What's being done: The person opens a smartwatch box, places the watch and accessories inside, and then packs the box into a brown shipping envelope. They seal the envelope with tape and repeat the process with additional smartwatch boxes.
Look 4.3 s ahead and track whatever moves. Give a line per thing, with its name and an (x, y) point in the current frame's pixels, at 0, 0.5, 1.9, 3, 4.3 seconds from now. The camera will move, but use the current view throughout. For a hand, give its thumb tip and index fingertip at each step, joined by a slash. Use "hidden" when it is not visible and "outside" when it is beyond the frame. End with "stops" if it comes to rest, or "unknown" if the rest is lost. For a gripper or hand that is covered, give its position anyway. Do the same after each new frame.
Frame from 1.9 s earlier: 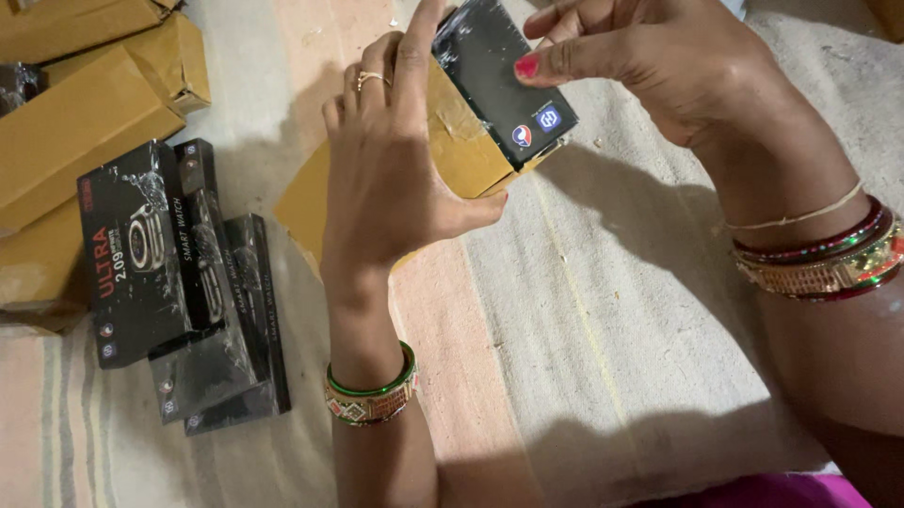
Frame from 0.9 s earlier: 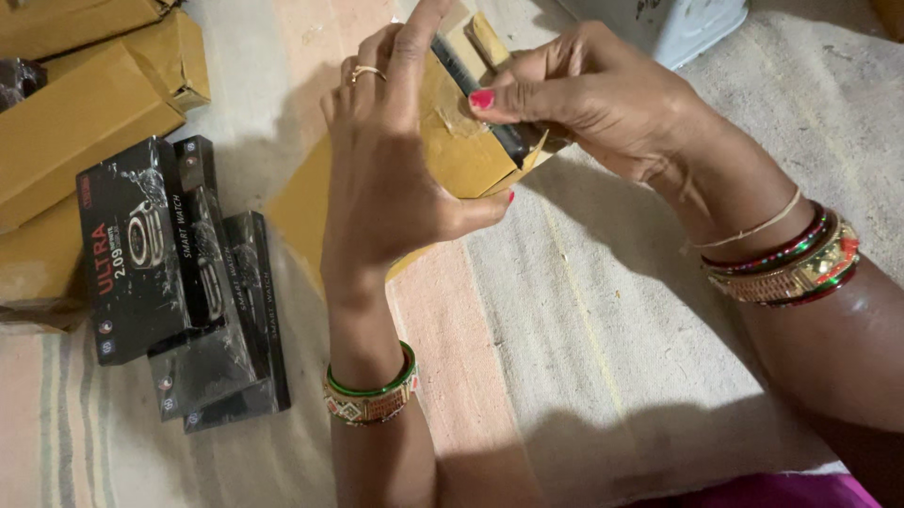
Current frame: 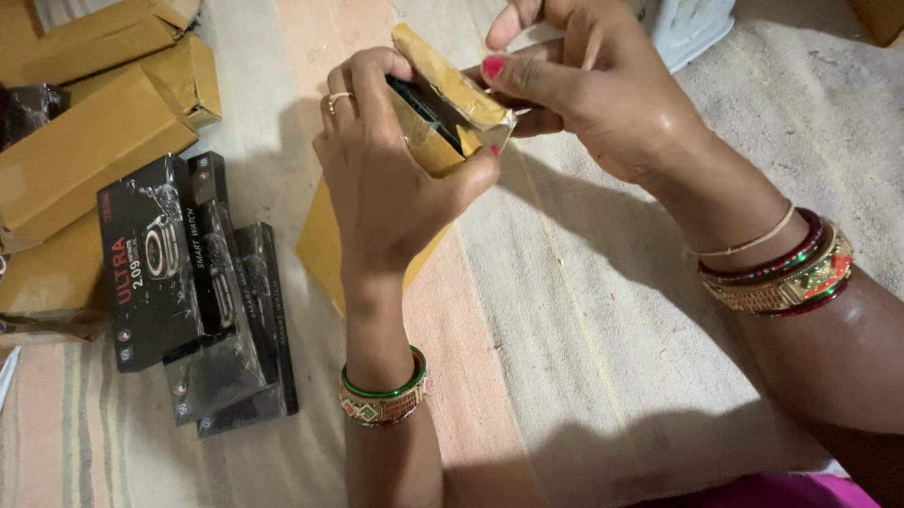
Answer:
brown cardboard mailer box: (403, 176) (392, 195) (395, 232) (394, 236) (397, 229)
left hand: (481, 149)/(404, 77) (497, 174)/(376, 31) (460, 137)/(453, 144) (441, 122)/(441, 142) (473, 264)/(424, 122)
right hand: (497, 59)/(495, 41) (472, 126)/(465, 107) (496, 153)/(488, 118) (490, 174)/(488, 151) (474, 171)/(460, 152)

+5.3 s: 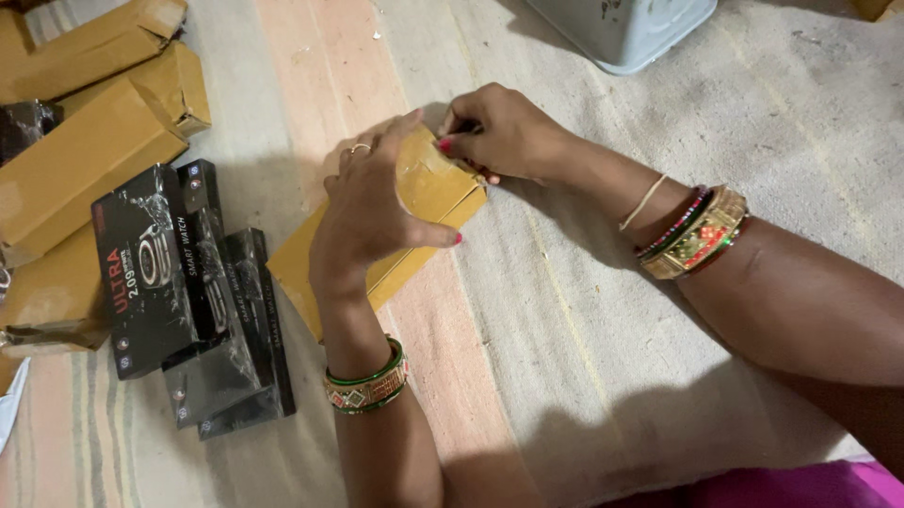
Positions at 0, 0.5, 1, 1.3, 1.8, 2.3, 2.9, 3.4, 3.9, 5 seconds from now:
brown cardboard mailer box: (377, 231) (388, 203) (413, 188) (414, 193) (413, 193) (426, 169) (401, 194) (394, 200) (377, 193) (334, 127)
strip of clear tape: hidden hidden hidden hidden outside outside outside (307, 107) (335, 88) hidden
left hand: (457, 242)/(414, 112) (467, 208)/(433, 97) (501, 182)/(469, 87) (501, 181)/(470, 85) (497, 182)/(468, 87) (479, 55)/outside (435, 92)/(342, 57) (414, 108)/(290, 55) (410, 112)/(252, 58) (186, 166)/(196, 102)
right hand: (449, 146)/(450, 143) (475, 141)/(470, 106) outside outside outside outside outside (334, 71)/(315, 65) unknown

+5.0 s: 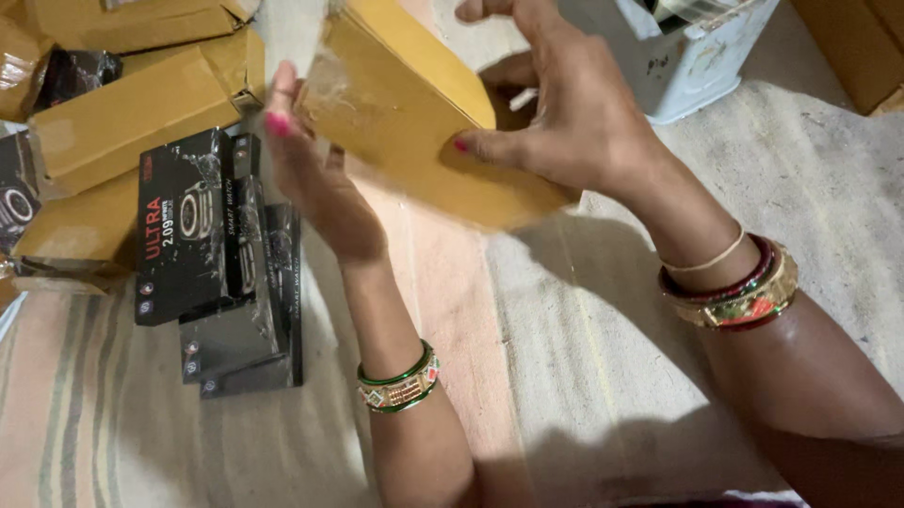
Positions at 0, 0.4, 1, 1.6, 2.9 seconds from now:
brown cardboard mailer box: (424, 120) (475, 180) (458, 185) (482, 149) (477, 169)
left hand: (284, 123)/(290, 73) (314, 124)/(340, 120) (337, 127)/(361, 138) (280, 140)/(314, 132) (286, 134)/(346, 117)
right hand: (464, 153)/(468, 33) (481, 144)/(495, 72) (460, 140)/(487, 77) (586, 3)/(561, 31) (560, 220)/(505, 105)

